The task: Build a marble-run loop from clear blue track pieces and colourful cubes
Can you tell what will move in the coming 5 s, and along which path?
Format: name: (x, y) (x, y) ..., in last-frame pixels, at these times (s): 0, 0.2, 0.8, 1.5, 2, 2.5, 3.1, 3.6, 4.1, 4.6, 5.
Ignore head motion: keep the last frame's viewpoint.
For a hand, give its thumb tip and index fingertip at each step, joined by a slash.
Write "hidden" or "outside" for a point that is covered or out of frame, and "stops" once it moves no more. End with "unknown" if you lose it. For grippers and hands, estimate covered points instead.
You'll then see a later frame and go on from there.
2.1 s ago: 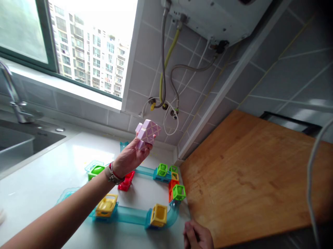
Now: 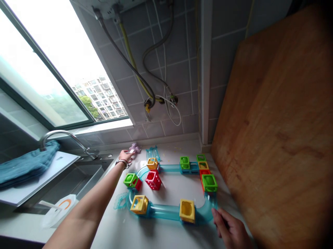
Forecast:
clear blue square plate: (121, 201) (121, 201) (121, 201) (121, 201) (113, 194) (124, 171) hidden hidden hidden hidden (124, 174)
clear blue wavy track piece: (152, 153) (152, 153) (152, 153) (152, 153) (152, 153) (152, 153) (152, 153) (154, 151) (151, 149) (170, 145) (178, 178)
right hand: (211, 214)/(215, 228) (211, 214)/(215, 228) (211, 214)/(216, 228) (209, 219)/(216, 232) (211, 218)/(220, 235) (210, 220)/(218, 235) (209, 218)/(216, 233) (207, 215)/(216, 232) (207, 214)/(216, 230) stops

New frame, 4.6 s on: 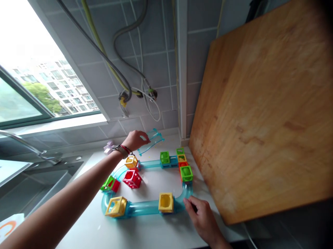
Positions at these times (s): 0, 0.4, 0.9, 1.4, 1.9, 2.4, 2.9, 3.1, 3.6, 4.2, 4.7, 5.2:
clear blue wavy track piece: (150, 142) (158, 173) (162, 178) (163, 181) stops
red cube: (131, 178) (131, 178) (131, 178) (131, 178) (131, 179) (114, 194) outside outside (94, 236) (93, 226) stops
red cube: (135, 183) (135, 183) (135, 183) (135, 183) (136, 184) (133, 185) outside (177, 243) (197, 216) stops
left hand: (150, 141)/(148, 141) (157, 173)/(156, 171) (163, 178)/(162, 177) (151, 161)/(153, 159) (134, 183)/(139, 172) (121, 201)/(116, 184) outside outside (94, 244)/(97, 227) (71, 241)/(76, 234) (124, 224)/(122, 241) (123, 223)/(129, 225)
right hand: (184, 200)/(191, 214) (184, 201)/(190, 215) (184, 201)/(192, 214) (185, 200)/(193, 214) (184, 202)/(193, 215) (188, 199)/(192, 213) outside/(152, 245) outside/(170, 230) (198, 222)/(190, 206) (207, 217)/(198, 209) (103, 189)/(103, 188) (100, 193)/(108, 181)

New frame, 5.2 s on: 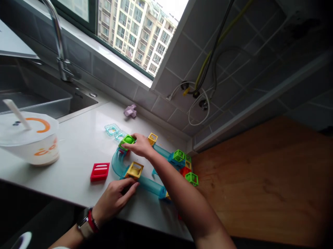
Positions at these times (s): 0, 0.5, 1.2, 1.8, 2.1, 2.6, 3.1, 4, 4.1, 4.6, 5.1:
green cube: (127, 143) (192, 144) (194, 162) (192, 173) (190, 172) (185, 165) (184, 165) (177, 154) (179, 155) (176, 153) (177, 156)
green cube: (178, 156) (178, 156) (178, 156) (178, 156) (178, 156) (178, 156) (178, 156) (195, 156) (196, 159) (203, 161) (195, 162)
left hand: (138, 186)/(138, 190) (145, 193)/(145, 199) (192, 171)/(190, 159) (183, 174)/(194, 175) (182, 174)/(193, 175) (178, 166)/(184, 164) (177, 166)/(184, 164) (177, 159)/(175, 149) (179, 158)/(177, 151) (175, 148)/(179, 153) (179, 157)/(179, 152)
right hand: (120, 147)/(128, 140) (184, 147)/(190, 142) (205, 169)/(204, 161) (181, 155)/(187, 150) (177, 155)/(184, 151) (152, 201)/(149, 185) (186, 149)/(188, 148) (196, 162)/(201, 150) (196, 167)/(202, 154) (206, 168)/(210, 157) (193, 172)/(201, 158)

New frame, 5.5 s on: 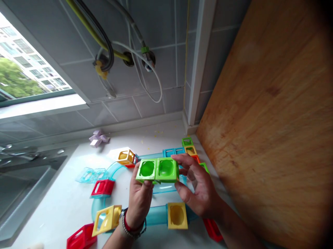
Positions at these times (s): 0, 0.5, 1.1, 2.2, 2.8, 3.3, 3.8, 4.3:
green cube: (147, 170) (144, 171) (147, 166) (158, 178) (156, 173) (155, 172) (149, 169) (150, 171)
green cube: (167, 169) (164, 170) (165, 164) (175, 169) (168, 166) (169, 168) (163, 177) (157, 187)
green cube: (204, 167) (204, 167) (204, 167) (204, 167) (202, 169) (215, 162) (197, 160) (176, 179)
left hand: (146, 177)/(147, 161) (143, 178)/(145, 163) (147, 172)/(151, 167) (171, 185)/(156, 169) (167, 178)/(155, 161) (165, 177)/(155, 163) (150, 170)/(149, 159) (148, 166)/(153, 160)
right hand: (177, 186)/(173, 159) (172, 186)/(171, 158) (173, 180)/(172, 154) (205, 165)/(195, 159) (193, 178)/(211, 157) (217, 172)/(219, 155) (199, 161)/(195, 147) (173, 188)/(169, 171)

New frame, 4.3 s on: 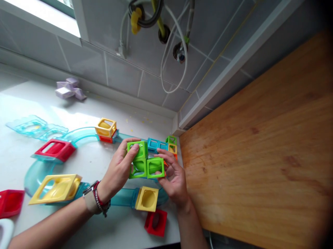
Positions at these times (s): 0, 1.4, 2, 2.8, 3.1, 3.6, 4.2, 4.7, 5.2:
green cube: (137, 151) (138, 150) (138, 150) (142, 157) (145, 160) (147, 159) (137, 151) (147, 156) (143, 152)
green cube: (138, 169) (139, 168) (140, 166) (145, 174) (146, 177) (143, 174) (140, 169) (146, 172) (142, 171)
green cube: (156, 167) (155, 161) (157, 157) (162, 164) (165, 167) (166, 167) (161, 162) (161, 167) (157, 168)
green cube: (171, 140) (171, 140) (171, 140) (171, 140) (171, 140) (171, 140) (184, 142) (181, 151) (179, 148)
left hand: (140, 145)/(142, 142) (147, 151)/(143, 141) (154, 162)/(140, 136) (155, 165)/(147, 141) (156, 166)/(150, 145) (157, 168)/(152, 148) (139, 148)/(143, 141) (153, 160)/(153, 150) (144, 152)/(151, 146)
right hand: (157, 174)/(159, 158) (157, 172)/(161, 152) (159, 172)/(166, 150) (183, 158)/(185, 147) (179, 141)/(182, 137) (169, 139)/(170, 138) (190, 143)/(192, 133) (186, 157)/(189, 145) (185, 155)/(183, 144)

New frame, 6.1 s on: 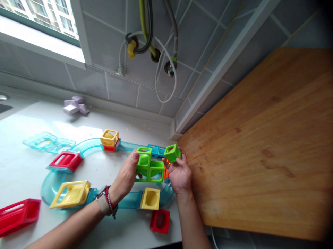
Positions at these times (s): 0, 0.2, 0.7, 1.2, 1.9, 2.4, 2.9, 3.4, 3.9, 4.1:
green cube: (144, 157) (145, 158) (147, 159) (147, 163) (135, 155) (132, 152) (140, 155) (141, 155) (138, 152) (143, 152)
green cube: (142, 174) (143, 174) (145, 175) (144, 179) (136, 170) (136, 166) (140, 169) (142, 169) (147, 165) (150, 167)
green cube: (157, 172) (158, 172) (158, 174) (157, 178) (151, 166) (162, 163) (172, 156) (173, 160) (168, 168) (166, 172)
green cube: (173, 153) (175, 160) (159, 146) (146, 150) (132, 140) (126, 138) (138, 141) (139, 140) (129, 139) (135, 139)
left hand: (139, 153)/(148, 153) (140, 154)/(149, 154) (143, 156)/(152, 156) (143, 157)/(149, 148) (128, 148)/(138, 151) (122, 147)/(135, 146) (136, 148)/(141, 150) (137, 150)/(142, 149) (130, 149)/(139, 142) (137, 150)/(146, 146)
right hand: (180, 157)/(180, 148) (180, 155)/(179, 153) (162, 144)/(162, 132) (145, 152)/(143, 140) (164, 168)/(165, 153) (163, 167)/(166, 152) (171, 160)/(178, 146) (175, 158)/(172, 156) unknown

